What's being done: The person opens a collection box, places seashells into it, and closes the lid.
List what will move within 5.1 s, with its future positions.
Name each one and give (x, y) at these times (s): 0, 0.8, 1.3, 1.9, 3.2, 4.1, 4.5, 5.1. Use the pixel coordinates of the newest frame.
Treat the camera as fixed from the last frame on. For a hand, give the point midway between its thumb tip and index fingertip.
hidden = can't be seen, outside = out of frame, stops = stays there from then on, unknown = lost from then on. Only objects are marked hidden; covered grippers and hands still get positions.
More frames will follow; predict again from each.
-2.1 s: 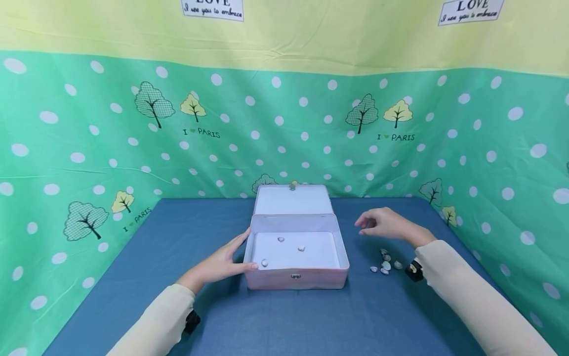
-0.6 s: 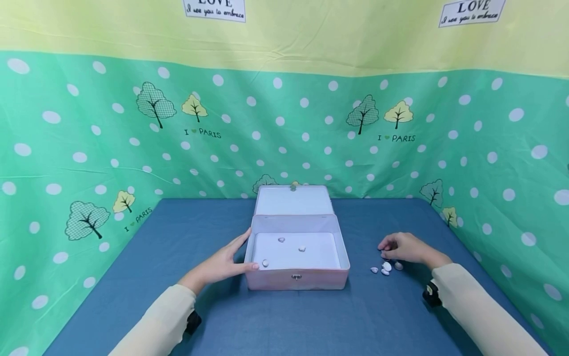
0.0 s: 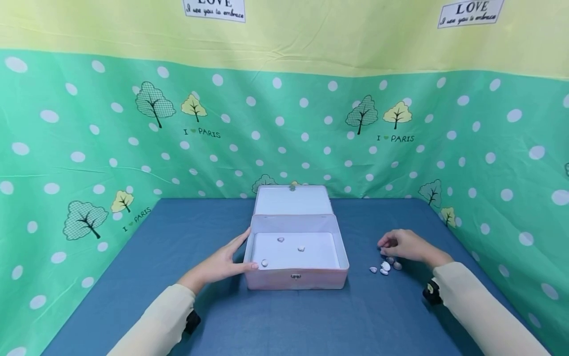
small pale seashell: (382, 251) (376, 232) (358, 226) (326, 216) (300, 237) stops
right hand: (377, 252) (370, 232) (352, 225) (319, 219) (289, 222) (308, 224) (326, 227) (356, 240)

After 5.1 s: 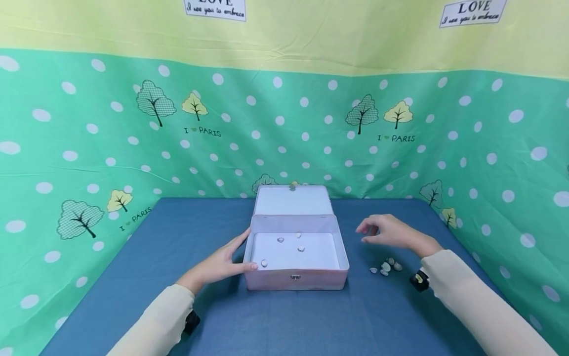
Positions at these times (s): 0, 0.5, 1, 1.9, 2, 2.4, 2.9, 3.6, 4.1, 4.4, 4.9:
white seashell: (386, 266) (386, 266) (386, 266) (386, 266) (386, 266) (385, 263) (384, 249) (368, 236) (340, 227) (323, 224) (302, 219)
right hand: (356, 239) (373, 250) (377, 266) (380, 271) (380, 271) (379, 268) (379, 253) (363, 240) (333, 230) (317, 227) (295, 223)

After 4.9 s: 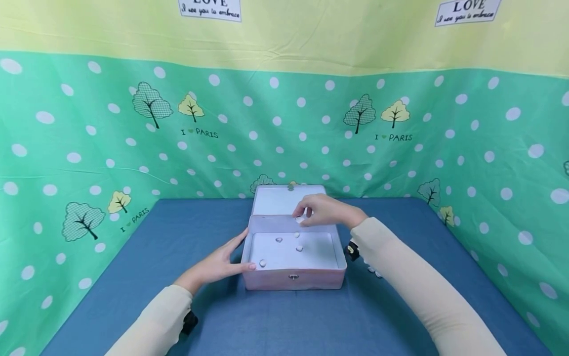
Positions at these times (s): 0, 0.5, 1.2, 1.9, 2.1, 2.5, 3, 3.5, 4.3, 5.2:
white seashell: (300, 220) (292, 224) (274, 261) stops
small purple-patterned seashell: (371, 269) (371, 269) (371, 269) (371, 269) (371, 269) (371, 269) (371, 269) (371, 269) (370, 269) (368, 247)
right hand: (293, 224) (284, 228) (291, 226) (313, 228) (320, 231) (340, 238) (353, 252) (362, 272) (366, 273) (362, 248)

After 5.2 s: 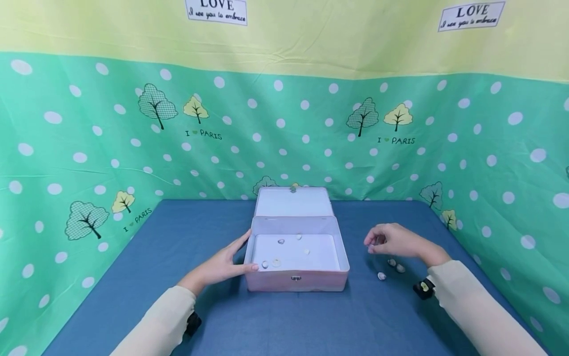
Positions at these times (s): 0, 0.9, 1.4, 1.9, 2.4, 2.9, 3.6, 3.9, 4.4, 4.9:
small purple-patterned seashell: (371, 249) (337, 228) (307, 225) (296, 224) (276, 241) stops
right hand: (365, 251) (332, 232) (303, 229) (290, 229) (292, 228) (302, 228) (331, 238) (346, 244) (362, 260) (374, 278)

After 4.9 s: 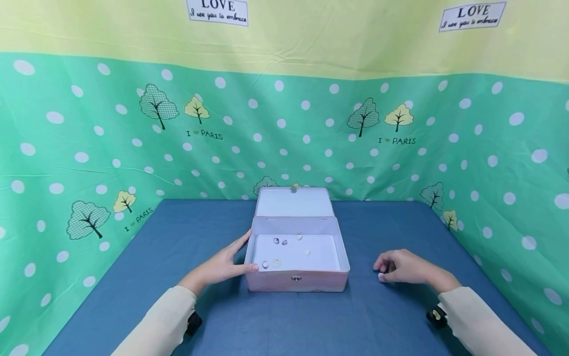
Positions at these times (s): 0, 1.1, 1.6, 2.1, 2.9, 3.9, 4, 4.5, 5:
round purple-white seashell: (381, 277) (380, 272) (374, 252) (364, 241) (327, 229) (294, 224) (273, 252) stops
right hand: (374, 278) (374, 276) (368, 255) (358, 245) (318, 231) (287, 227) (286, 228) (290, 230) (306, 232)

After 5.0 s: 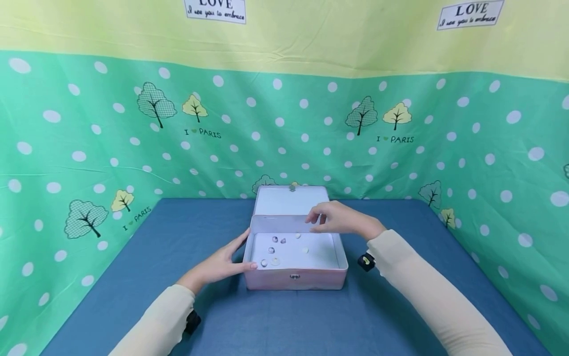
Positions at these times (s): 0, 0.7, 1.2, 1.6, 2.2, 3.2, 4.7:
small grayish seashell: (390, 261) (390, 261) (390, 261) (390, 261) (390, 260) (386, 256) (315, 226)
right hand: (305, 230) (346, 238) (372, 250) (382, 260) (384, 264) (381, 255) (307, 228)

